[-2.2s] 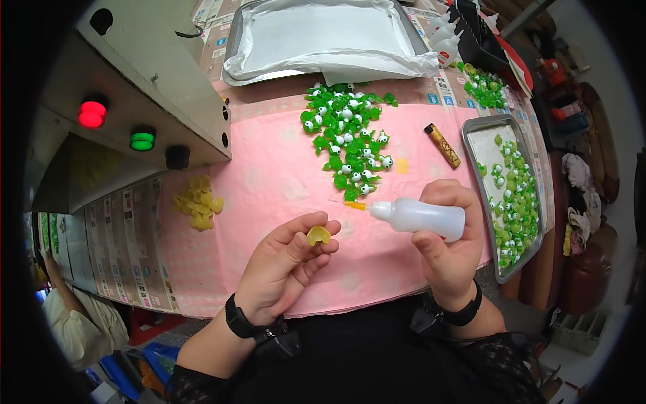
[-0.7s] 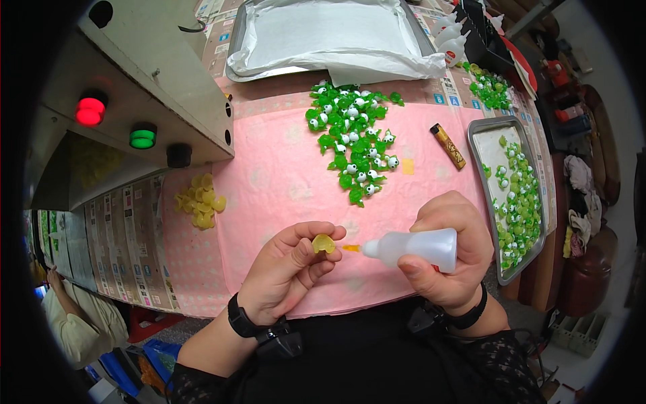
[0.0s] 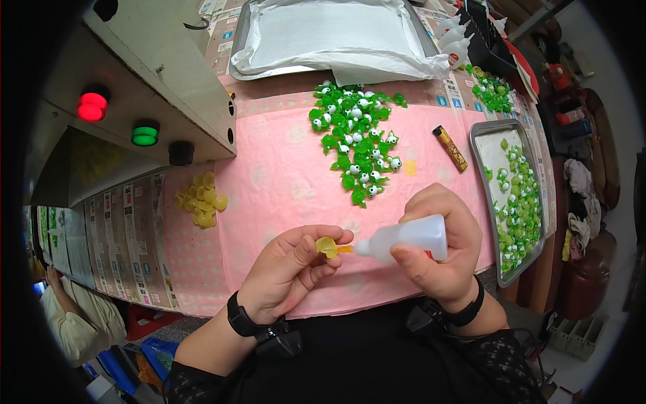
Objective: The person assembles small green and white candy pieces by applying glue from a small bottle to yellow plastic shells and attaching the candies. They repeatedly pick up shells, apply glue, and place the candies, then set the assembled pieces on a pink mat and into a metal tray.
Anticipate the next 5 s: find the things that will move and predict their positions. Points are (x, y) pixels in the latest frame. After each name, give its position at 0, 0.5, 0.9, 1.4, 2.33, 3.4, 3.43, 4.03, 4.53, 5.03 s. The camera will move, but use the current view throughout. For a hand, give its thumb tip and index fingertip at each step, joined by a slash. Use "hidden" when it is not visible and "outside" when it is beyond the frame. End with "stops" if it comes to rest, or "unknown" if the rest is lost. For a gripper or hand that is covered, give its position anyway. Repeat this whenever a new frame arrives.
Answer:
glue bottle with orange needle tip: (406, 240) (383, 252) (351, 273) stops
yellow plastic shell: (326, 246) (306, 223) (300, 219) (314, 217) (339, 222) (349, 244) (350, 244) (348, 244) (351, 245) (343, 224)
green and white candy piece: (376, 190) (376, 190) (376, 190) (374, 190) (340, 219) (352, 241) (353, 242) (350, 241) (353, 243) (345, 220)
left hand: (305, 235)/(337, 230) (284, 218)/(311, 206) (277, 214)/(304, 200) (296, 216)/(319, 196) (330, 217)/(333, 186) (341, 245)/(338, 237) (340, 246)/(338, 239) (340, 249)/(336, 238) (344, 249)/(338, 243) (333, 230)/(329, 223)
right hand: (391, 251)/(413, 221) (379, 265)/(377, 236) (400, 217)/(403, 197) (388, 197)/(389, 186) (355, 236)/(354, 211) (356, 256)/(364, 239) (357, 258)/(364, 241) (354, 257)/(357, 241) (359, 257)/(365, 244) (349, 238)/(343, 216)

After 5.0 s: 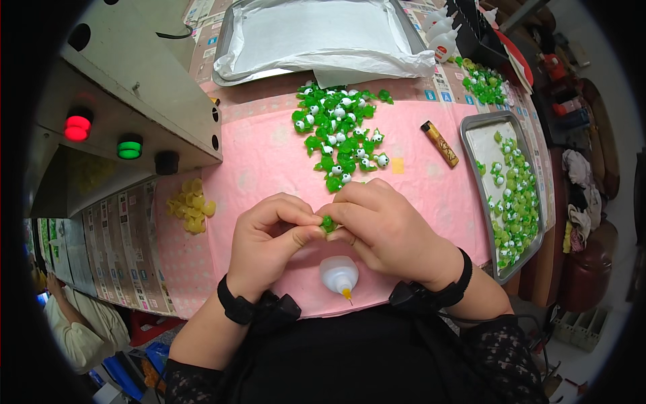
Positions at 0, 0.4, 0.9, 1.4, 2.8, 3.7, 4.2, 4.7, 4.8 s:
glue bottle with orange needle tip: (339, 275) (339, 275) (339, 275) (339, 275) (339, 275) (339, 275) (298, 232) (380, 222) (392, 222)
yellow plastic shell: hidden hidden hidden hidden hidden (209, 205) (233, 210) (260, 232) (277, 246)
left hand: (319, 233)/(314, 225) (320, 235)/(315, 228) (323, 236)/(315, 230) (318, 236)/(312, 229) (194, 231)/(182, 197) (216, 212)/(216, 203) (224, 211)/(232, 199) (254, 237)/(262, 218) (271, 251)/(277, 236)
right hand: (335, 240)/(327, 218) (334, 241)/(328, 222) (335, 242)/(329, 224) (325, 252)/(333, 226) (338, 229)/(343, 209) (405, 258)/(407, 209) (300, 249)/(285, 218) (369, 243)/(366, 196) (379, 239)/(376, 190)

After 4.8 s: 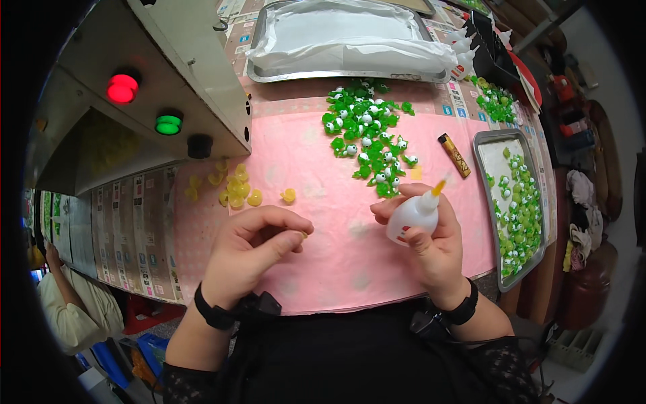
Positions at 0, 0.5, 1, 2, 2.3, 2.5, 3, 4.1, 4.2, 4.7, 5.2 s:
glue bottle with orange needle tip: (414, 218) (421, 218) (438, 235) (409, 256) (407, 254) (417, 252) (413, 250) (359, 273) stops
yellow plastic shell: (303, 235) (327, 241) (330, 244) (332, 246) (330, 246) (330, 247) (330, 249) (322, 223) (316, 223) stops
green and white candy piece: hidden (391, 210) (391, 210) (391, 210) (391, 210) (391, 210) (391, 210) (391, 210) (391, 210) (402, 212) (412, 213)
left hand: (296, 240)/(303, 226) (305, 240)/(330, 221) (304, 235)/(332, 224) (308, 238)/(334, 227) (307, 238)/(335, 229) (308, 237)/(335, 229) (310, 235)/(339, 234) (302, 214)/(326, 204) (295, 215)/(320, 206) stops
right hand: (401, 234)/(400, 190) (412, 234)/(424, 200) (429, 261)/(445, 216) (387, 268)/(412, 237) (387, 267)/(412, 235) (395, 263)/(421, 234) (393, 260)/(418, 234) (368, 284)/(362, 259) (384, 275)/(381, 252) (398, 225)/(392, 213) (399, 221)/(396, 210)

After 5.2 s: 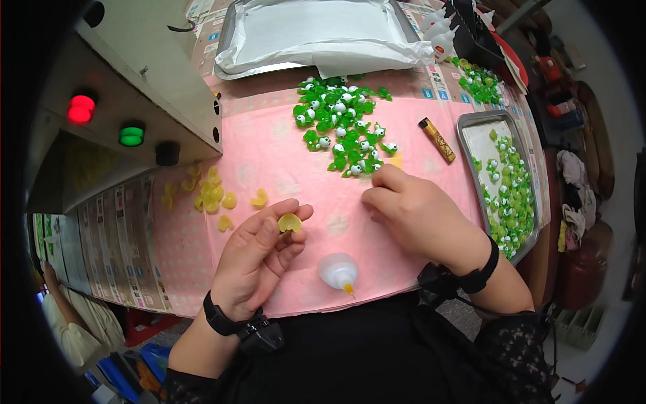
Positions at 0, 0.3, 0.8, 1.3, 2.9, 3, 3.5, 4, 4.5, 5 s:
yellow plastic shell: (290, 222) (289, 222) (324, 218) (317, 220) (332, 243) (332, 243) (333, 245) (333, 244) (326, 234) (322, 224)
green and white candy piece: (393, 205) (400, 205) (336, 218) (316, 216) (334, 239) (334, 239) (336, 241) (335, 241) (328, 231) (325, 221)
left hand: (266, 219)/(292, 203) (268, 217)/(294, 202) (307, 218)/(321, 194) (309, 215)/(314, 184) (324, 248)/(317, 241) unknown
right hand: (381, 214)/(377, 203) (398, 217)/(397, 203) (352, 228)/(342, 211) (336, 227)/(326, 218) (338, 253)/(342, 241) (338, 253)/(342, 241) (340, 254)/(342, 241) (341, 252)/(338, 236) (333, 241)/(324, 221) (330, 235)/(337, 209)

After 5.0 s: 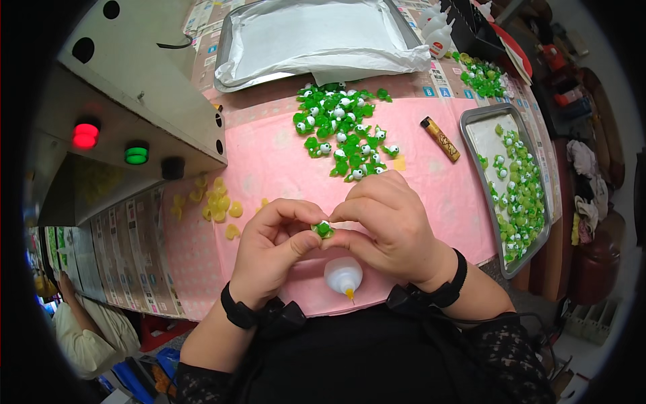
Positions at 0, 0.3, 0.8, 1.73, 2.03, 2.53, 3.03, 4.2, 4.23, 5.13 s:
glue bottle with orange needle tip: (343, 275) (343, 275) (379, 208) (388, 228) (387, 226) (397, 202) (376, 224) (331, 288) stops
yellow plastic shell: (323, 231) (305, 238) (307, 247) (308, 248) (308, 248) (282, 238) (269, 235) (297, 207) (297, 205) (302, 198)
green and white candy piece: (324, 229) (306, 237) (308, 246) (310, 247) (310, 247) (283, 237) (270, 234) (297, 207) (297, 205) (302, 198)
left hand: (316, 236)/(313, 216) (299, 245)/(301, 221) (301, 250)/(304, 226) (302, 251)/(307, 228) (302, 251)/(308, 227) (264, 231)/(271, 226) (256, 224)/(257, 214) (280, 196)/(288, 190) (280, 196)/(287, 189) (290, 189)/(294, 184)
right hand: (332, 242)/(337, 216) (356, 303)/(352, 244) (372, 236)/(376, 187) (381, 239)/(392, 210) (381, 237)/(392, 207) (408, 210)/(403, 182) (367, 249)/(359, 200) (395, 207)/(373, 197) (396, 204)/(374, 196) (392, 195)/(376, 193)

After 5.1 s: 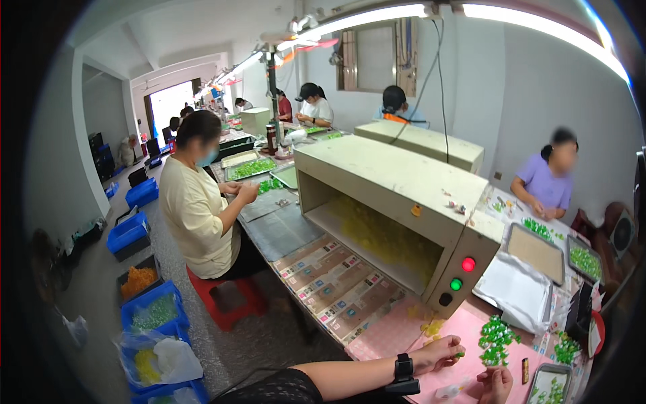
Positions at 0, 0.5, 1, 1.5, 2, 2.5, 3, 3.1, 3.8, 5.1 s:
glue bottle with orange needle tip: (447, 392) (447, 392) (447, 392) (447, 392) (447, 389) (498, 377) (496, 379) (493, 378) (495, 377) (502, 377)
yellow plastic shell: (459, 355) (457, 355) (467, 370) (537, 392) hidden hidden hidden hidden hidden hidden
green and white candy piece: (459, 355) (457, 355) (467, 370) (538, 391) hidden hidden hidden hidden hidden hidden
yellow plastic shell: (441, 333) (441, 333) (441, 333) (445, 346) (454, 360) (457, 367) (455, 372) stops
left hand: (462, 346)/(460, 347) (459, 348)/(458, 346) (469, 366)/(470, 363) (442, 348)/(449, 344) (452, 357)/(457, 356) (452, 364)/(461, 362) (449, 366)/(457, 369) (448, 367)/(457, 369) stops
right hand: (498, 371)/(492, 368) (484, 372)/(483, 368) (472, 374)/(476, 369) (539, 394)/(542, 392) (441, 401)/(455, 380) (490, 385)/(500, 377) (485, 386)/(501, 375) (481, 384)/(498, 373) (484, 383)/(501, 373) (491, 384)/(506, 373)

